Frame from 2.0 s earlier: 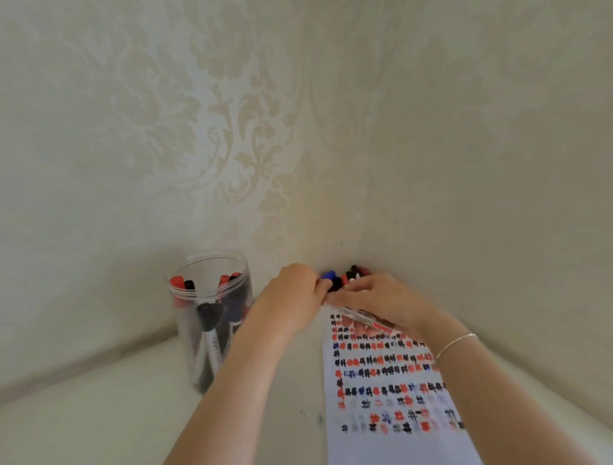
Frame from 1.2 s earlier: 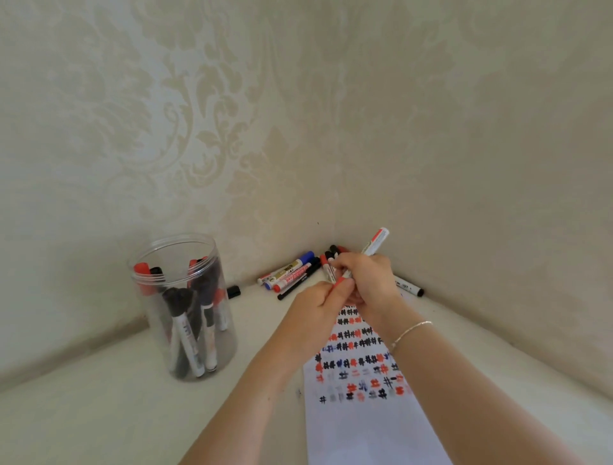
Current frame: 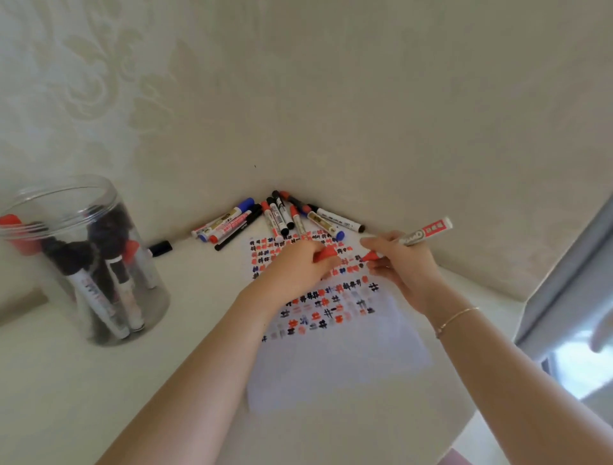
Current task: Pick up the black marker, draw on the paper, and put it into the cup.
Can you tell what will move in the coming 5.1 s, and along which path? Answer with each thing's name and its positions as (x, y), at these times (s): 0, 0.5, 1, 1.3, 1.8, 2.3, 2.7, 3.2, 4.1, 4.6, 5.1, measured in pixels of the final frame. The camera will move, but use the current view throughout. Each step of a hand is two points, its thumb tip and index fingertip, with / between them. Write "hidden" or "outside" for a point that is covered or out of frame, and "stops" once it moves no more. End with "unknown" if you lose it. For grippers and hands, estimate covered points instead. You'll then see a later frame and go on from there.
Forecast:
red-capped white marker: (406, 240) (416, 266) (409, 269) (411, 266) (423, 262) (410, 223) (373, 220) (324, 225) outside (45, 143) (94, 221)
white marker with black cap and red end: (233, 224) (233, 224) (233, 224) (233, 224) (233, 224) (233, 224) (233, 224) (233, 224) (220, 238) (221, 243) (223, 249)
left hand: (341, 254)/(331, 265) (375, 296)/(342, 273) (378, 296)/(346, 273) (378, 296)/(347, 272) (376, 293)/(348, 272) (358, 251)/(361, 254) (355, 230)/(368, 235) (303, 213)/(301, 250) outside (10, 68)/(26, 64) (94, 172)/(91, 172)
right hand: (363, 240)/(374, 246) (388, 277)/(405, 280) (385, 280)/(401, 283) (387, 280)/(400, 283) (388, 269)/(403, 274) (379, 208)/(390, 223) (330, 217)/(350, 232) (346, 187)/(354, 210) (224, 236)/(218, 213) (226, 233)/(215, 228) (224, 234)/(215, 231)

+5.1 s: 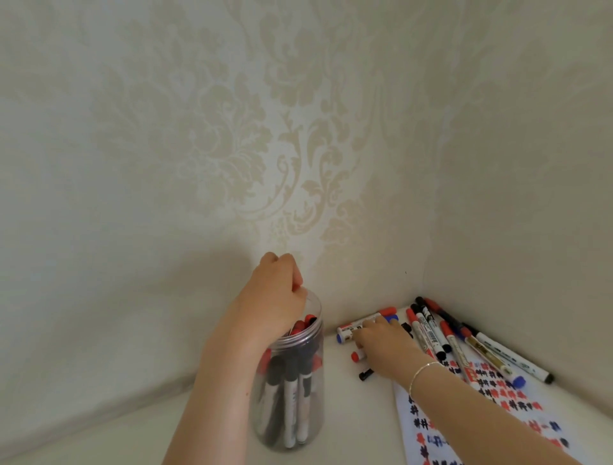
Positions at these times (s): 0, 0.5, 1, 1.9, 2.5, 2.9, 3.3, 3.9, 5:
white marker with black cap and red end: (364, 353) (396, 297) (492, 342) outside outside outside outside outside (516, 328)
left hand: (300, 283)/(300, 283) (331, 244)/(324, 257) (494, 366)/(474, 390) (532, 437)/(510, 447) outside/(538, 458) outside/(539, 460) outside/(541, 460) outside (498, 339)/(512, 359)
right hand: (370, 340)/(359, 333) (390, 268)/(386, 267) (435, 330)/(457, 339) (583, 396)/(598, 421) outside outside outside outside (507, 278)/(521, 314)

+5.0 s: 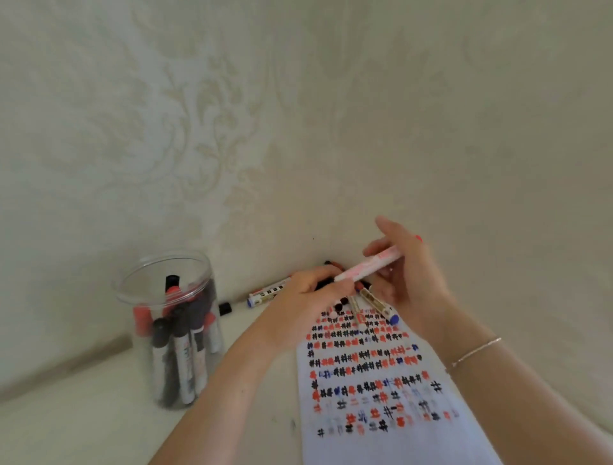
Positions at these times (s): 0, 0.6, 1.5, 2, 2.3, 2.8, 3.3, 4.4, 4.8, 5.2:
white marker with black cap and red end: (367, 266) (261, 227) (182, 267) (188, 283) hidden hidden hidden hidden hidden hidden
slim all-black marker: (282, 314) (282, 314) (263, 272) (285, 269) (306, 271) (370, 304) (389, 343) (360, 392) (363, 392) (374, 363)
left hand: (356, 277)/(364, 291) (257, 199)/(227, 194) (189, 256)/(191, 242) (180, 271)/(190, 268) (224, 224)/(237, 223) (363, 320)/(364, 345) (313, 355)/(310, 364) (317, 431)/(310, 395) (317, 433)/(309, 395) (305, 381)/(315, 385)
right hand: (367, 227)/(375, 256) (281, 235)/(286, 252) (266, 285)/(268, 281) (274, 270)/(282, 268) (290, 269)/(301, 271) (328, 304)/(348, 319) (339, 342)/(350, 345) (338, 401)/(340, 410) (338, 399)/(339, 408) (329, 343)/(338, 356)

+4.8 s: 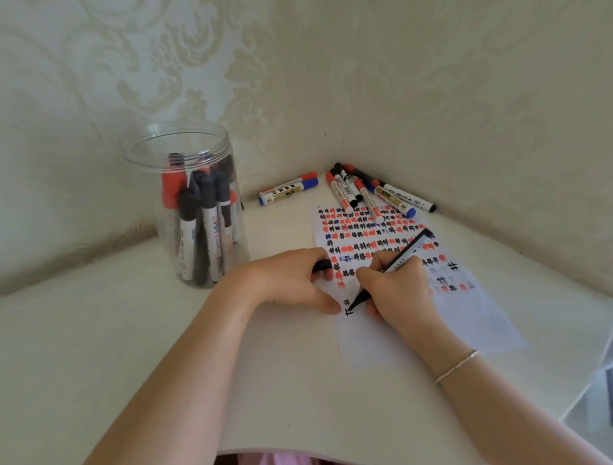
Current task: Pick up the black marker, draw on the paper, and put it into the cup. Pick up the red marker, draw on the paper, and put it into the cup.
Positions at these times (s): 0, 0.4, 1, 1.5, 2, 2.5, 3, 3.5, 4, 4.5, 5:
slim all-black marker: (392, 268) (407, 238) (395, 222) (354, 220) (347, 186) outside (178, 74) (199, 136) hidden hidden hidden
red-capped white marker with red stripe: (339, 192) (339, 192) (339, 192) (339, 192) (339, 192) (330, 177) (325, 165) (291, 134) (323, 110) (385, 151) (387, 158)
left hand: (344, 306)/(333, 277) (330, 263)/(342, 265) (334, 252)/(345, 255) (331, 234)/(348, 238) (326, 181)/(328, 178) outside (181, 41)/outside (196, 116)/(194, 115) (294, 85)/(279, 71) (374, 174)/(382, 203) (372, 182)/(380, 223)
right hand: (363, 278)/(366, 284) (358, 225)/(366, 237) (356, 204)/(354, 217) (356, 197)/(346, 225) (347, 166)/(363, 195) (337, 198)/(338, 173) (319, 175)/(316, 176) (273, 128)/(280, 136) (330, 72)/(318, 107) (337, 160)/(360, 172) (352, 177)/(367, 177)

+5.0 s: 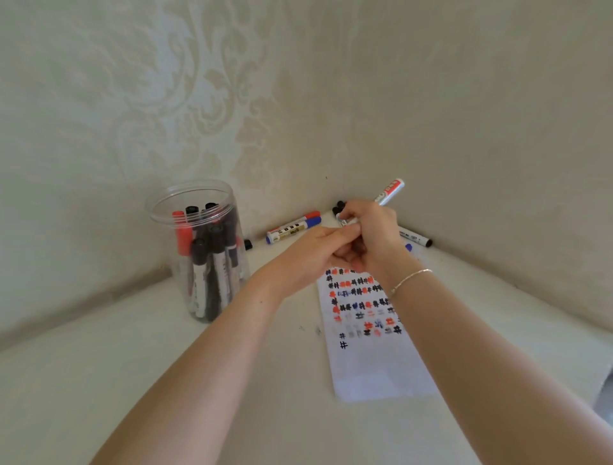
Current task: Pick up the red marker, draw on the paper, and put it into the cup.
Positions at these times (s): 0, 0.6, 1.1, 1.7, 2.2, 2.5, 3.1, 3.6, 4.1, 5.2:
red-capped white marker with red stripe: (372, 205) (368, 209) (366, 219) (342, 208) (391, 166) (382, 229) (395, 301) (392, 303) (396, 302) (375, 244)
left hand: (360, 225)/(365, 263) (351, 223)/(337, 255) (354, 224)/(348, 267) (336, 237)/(335, 257) (343, 266)/(330, 274) (331, 276)/(328, 267) (338, 291)/(332, 275) (337, 291)/(332, 274) (338, 291)/(332, 275) (344, 267)/(346, 254)
right hand: (344, 220)/(356, 220) (340, 222)/(345, 216) (339, 231)/(341, 225) (323, 220)/(324, 233) (366, 172)/(377, 181) (356, 226)/(358, 236) (363, 311)/(374, 322) (363, 312)/(368, 320) (364, 312)/(372, 321) (346, 234)/(357, 244)

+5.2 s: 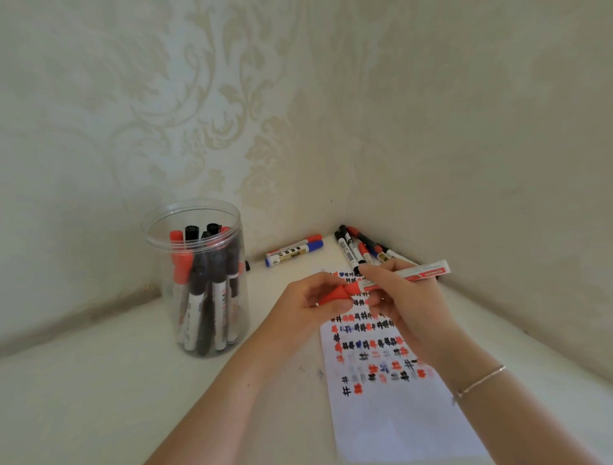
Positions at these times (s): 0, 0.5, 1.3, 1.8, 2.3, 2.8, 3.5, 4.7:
red-capped white marker with red stripe: (388, 281) (350, 278) (302, 169) (166, 146) (200, 195) (208, 229) hidden hidden
black-capped white marker: (247, 266) (247, 266) hidden hidden hidden (258, 244) (318, 206) (428, 235)
left hand: (352, 303)/(355, 289) (327, 292)/(331, 303) (298, 140)/(285, 115) (158, 106)/(145, 59) (205, 173)/(212, 156) (193, 221)/(205, 223) (283, 159)/(292, 153) (416, 318)/(405, 321)
right hand: (358, 268)/(370, 280) (372, 243)/(365, 256) (321, 181)/(314, 213) (256, 257)/(241, 249) (244, 266)/(236, 251) (257, 243)/(246, 239) (296, 220)/(297, 219) (399, 244)/(406, 245)

